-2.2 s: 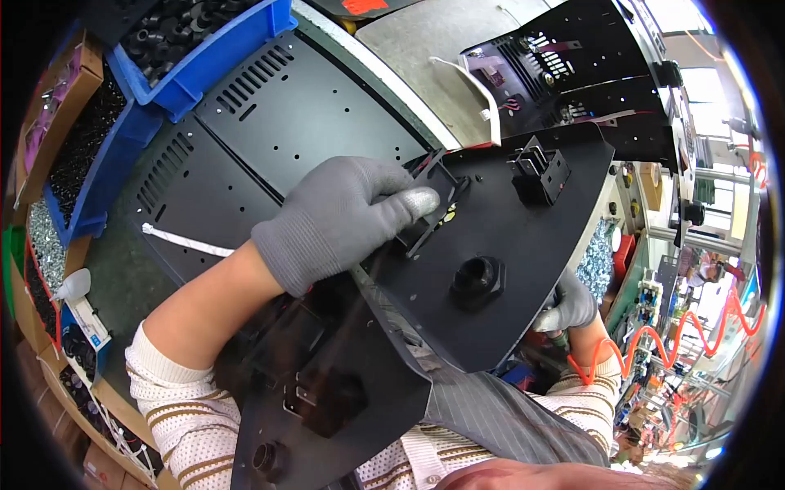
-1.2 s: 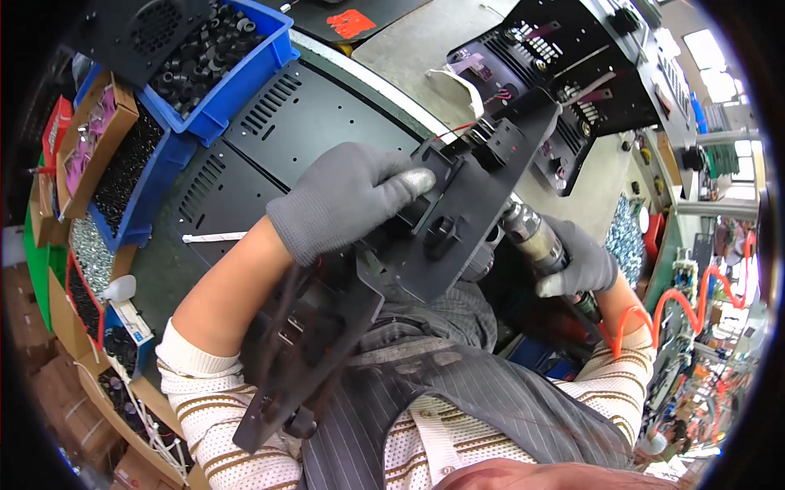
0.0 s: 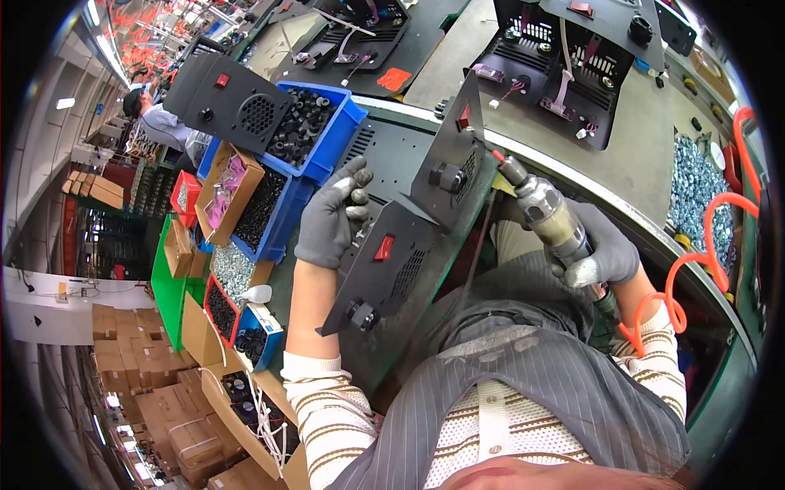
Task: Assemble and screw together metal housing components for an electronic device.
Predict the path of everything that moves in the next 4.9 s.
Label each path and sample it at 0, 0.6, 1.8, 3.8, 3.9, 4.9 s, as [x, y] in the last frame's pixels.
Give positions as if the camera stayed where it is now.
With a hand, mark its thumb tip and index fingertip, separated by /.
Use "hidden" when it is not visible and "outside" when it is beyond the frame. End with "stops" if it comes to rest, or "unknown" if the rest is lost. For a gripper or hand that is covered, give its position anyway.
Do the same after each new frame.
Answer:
pneumatic screwdriver: [554, 227] [482, 261] [550, 258] [511, 255] [507, 253] [431, 260]
orange coiled air hose: [711, 233] [694, 263] [682, 296] [685, 280] [683, 280] [654, 274]
left hand: [348, 177]/[362, 161] [309, 156]/[363, 164] [380, 290]/[395, 269] [343, 179]/[351, 153] [342, 178]/[351, 152] [288, 184]/[289, 145]
right hand: [575, 281]/[535, 221] [489, 326]/[454, 254] [557, 301]/[536, 252] [535, 318]/[500, 257] [529, 319]/[494, 259] [448, 326]/[425, 259]

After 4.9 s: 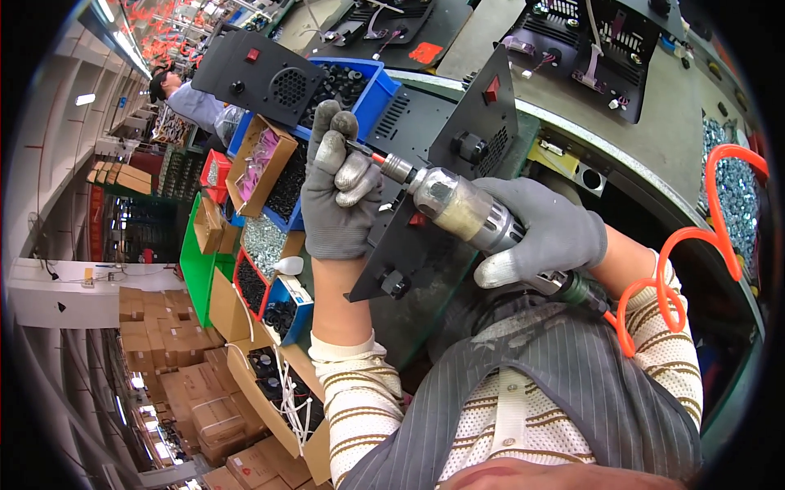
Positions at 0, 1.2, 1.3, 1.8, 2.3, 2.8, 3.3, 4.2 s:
black metal housing with red switch and fan: [472, 129] [452, 147] [455, 146] [463, 141] stops
pneumatic screwdriver: [472, 218] [557, 247] [553, 244] [560, 235] [553, 255] [587, 271] [584, 280] [582, 207]
orange coiled air hose: [693, 239] [685, 245] [680, 243] [686, 229] [714, 227] [708, 262] [717, 270] [705, 204]
left hand: [326, 140]/[327, 103] [411, 194]/[430, 199] [414, 215]/[434, 219] [376, 179]/[396, 179] [368, 317]/[386, 316] [493, 215]/[506, 203] [510, 206]/[518, 195] [423, 299]/[419, 292]
right hand: [489, 286]/[464, 219] [558, 275]/[552, 251] [557, 272]/[551, 250] [558, 265]/[553, 242] [545, 281]/[544, 260] [591, 304]/[575, 274] [590, 317]/[578, 282] [581, 235]/[582, 209]

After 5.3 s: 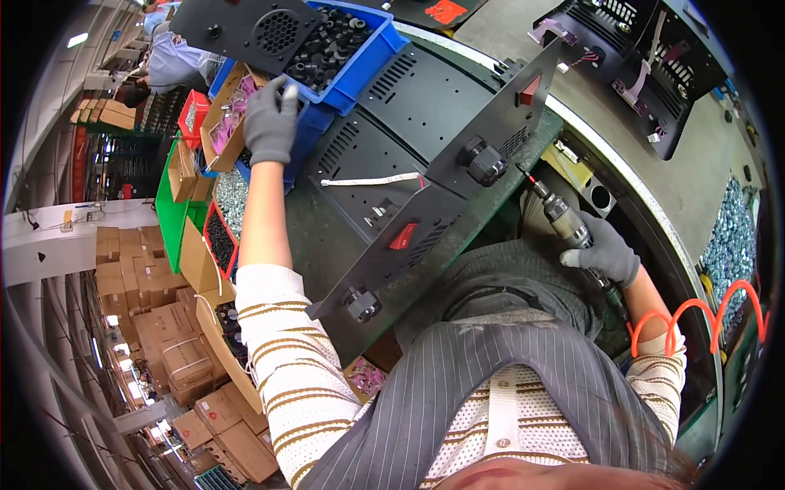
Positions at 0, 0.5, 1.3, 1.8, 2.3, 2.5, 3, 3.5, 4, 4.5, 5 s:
black metal housing with red switch and fan: [472, 129] [472, 129] [472, 129] [472, 124] [431, 125] [386, 177] [431, 169] stops
black metal housing with red switch and fan: [380, 233] [380, 233] [380, 233] [332, 256] [307, 357] [352, 307] stops
pneumatic screwdriver: [568, 224] [606, 249] [636, 189] [627, 189] stops
orange coiled air hose: [699, 312] [703, 356] [700, 120] [680, 87] [680, 87] [680, 87] [680, 87] [680, 87] [680, 87] [679, 74] [642, 75]
grey pallet board carrying assemblies: [626, 122] [626, 122] [626, 122] [626, 122] [626, 122] [626, 122] [626, 122] [626, 122] [626, 122] [656, 109] [583, 37]
left hand: [300, 89]/[289, 83] [302, 143]/[276, 129] [304, 263]/[301, 234] [327, 289]/[316, 275] [281, 347]/[281, 327] [259, 362]/[248, 347] [257, 354]/[250, 331] [272, 300]/[265, 266] outside/[618, 9] [679, 21]/[669, 44] [654, 61]/[637, 82]
right hand: [567, 262]/[566, 227] [601, 278]/[599, 251] [654, 201]/[625, 206] [581, 112]/[572, 95] [436, 39]/outside [286, 179]/[272, 112] [549, 208]/[550, 155] [703, 232]/[701, 239] [700, 221]/[697, 234] [695, 217]/[695, 227] [648, 151]/[653, 165]

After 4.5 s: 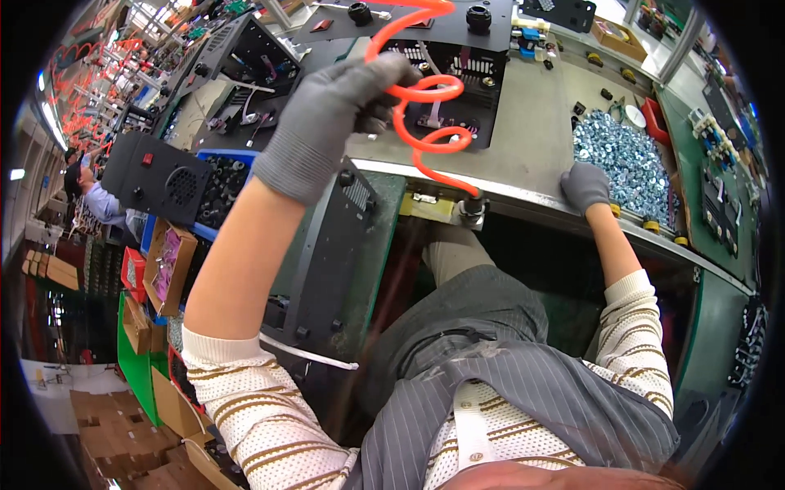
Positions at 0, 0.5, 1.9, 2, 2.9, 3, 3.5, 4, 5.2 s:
orange coiled air hose: [427, 92] [419, 111] [426, 48] stops
grey pallet board carrying assemblies: [460, 122] [390, 106] [304, 107] stops
left hand: [396, 58]/[414, 76] [405, 99]/[414, 120] [354, 197]/[343, 148] [348, 221]/[333, 161] [347, 234]/[323, 178] [348, 232]/[325, 176] [344, 229]/[324, 172] [339, 227]/[324, 168] [333, 216]/[321, 166]
right hand: [571, 173]/[579, 180] [499, 155]/[511, 163] [509, 117]/[510, 86] [466, 112]/[464, 80] [495, 88]/[493, 71] [490, 87]/[491, 71] [454, 141]/[453, 124] [577, 146]/[583, 132] [687, 194]/[687, 190]

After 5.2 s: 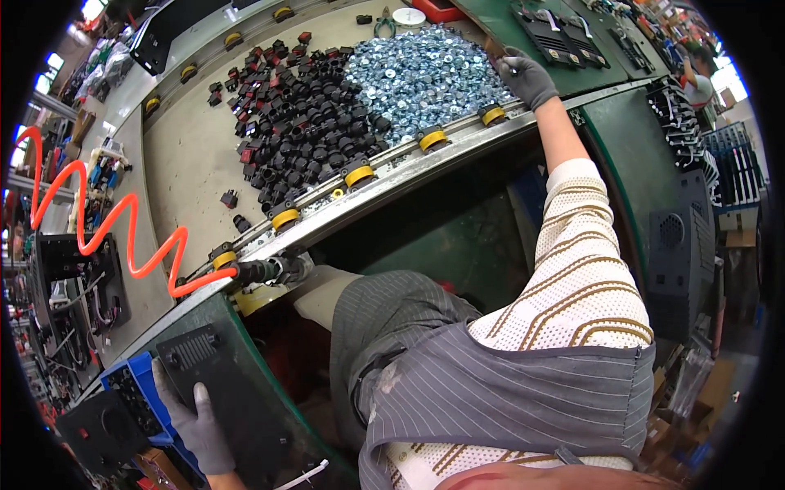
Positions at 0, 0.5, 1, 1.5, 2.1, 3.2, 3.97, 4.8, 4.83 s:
green pallet board carrying front panels: [546, 37] [545, 37] [492, 42] [359, 86] [248, 158] [208, 191] stops
pink-sleeved connector with white lead: hidden hidden hidden hidden hidden hidden [157, 458] [173, 481] [174, 485]
left hand: [198, 390]/[157, 360] [198, 391]/[157, 362] [199, 389]/[158, 360] [201, 388]/[160, 361] [206, 381]/[164, 355] outside [155, 461]/[160, 467] [176, 475]/[182, 484] [182, 486]/[184, 489]
right hand: [512, 51]/[509, 47] [527, 60]/[530, 60] [449, 96]/[447, 77] [272, 201]/[268, 173] [375, 99]/[391, 71] [395, 83]/[421, 89] [390, 87]/[394, 87] [394, 66]/[395, 58] [390, 70]/[387, 62]

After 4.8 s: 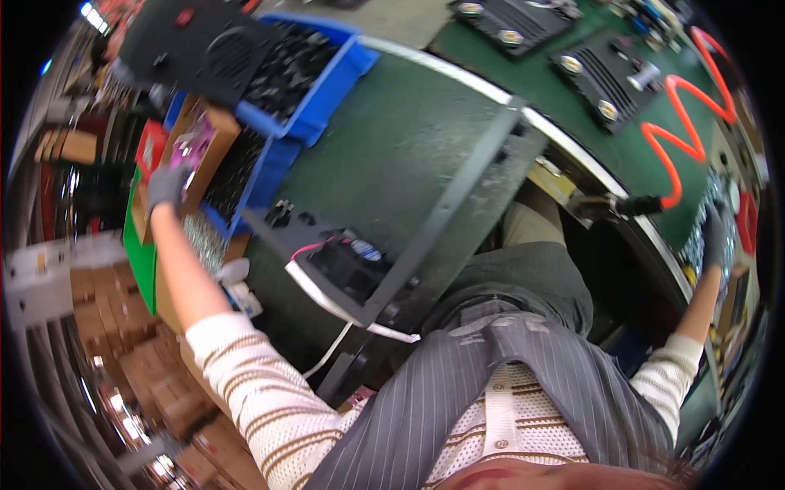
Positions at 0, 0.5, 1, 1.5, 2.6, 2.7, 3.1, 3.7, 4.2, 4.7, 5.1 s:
orange coiled air hose: [684, 122] [678, 125] [695, 104] stops
pink-sleeved connector with white lead: [186, 153] [338, 40] outside outside [503, 17] [509, 18] [535, 17] hidden hidden hidden hidden
pink-sleeved metal connector: hidden [294, 20] [491, 15] [495, 23] outside outside [534, 19] [601, 87] [608, 106] [610, 112] [609, 115]
left hand: [194, 162]/[190, 166] [324, 31]/[315, 32] outside [491, 6]/outside outside outside outside [609, 70]/[602, 53] [631, 88]/[623, 76] [623, 80]/[618, 77] [623, 81]/[618, 73]
right hand: [711, 208]/[712, 200] [670, 133]/[662, 124] [558, 46]/[543, 33] [523, 37]/[506, 32] [524, 31]/[533, 28] [527, 31]/[532, 27] [579, 36]/[570, 22] [667, 103]/[657, 88] [663, 102]/[650, 77] [633, 112]/[623, 94] [622, 115]/[611, 97]

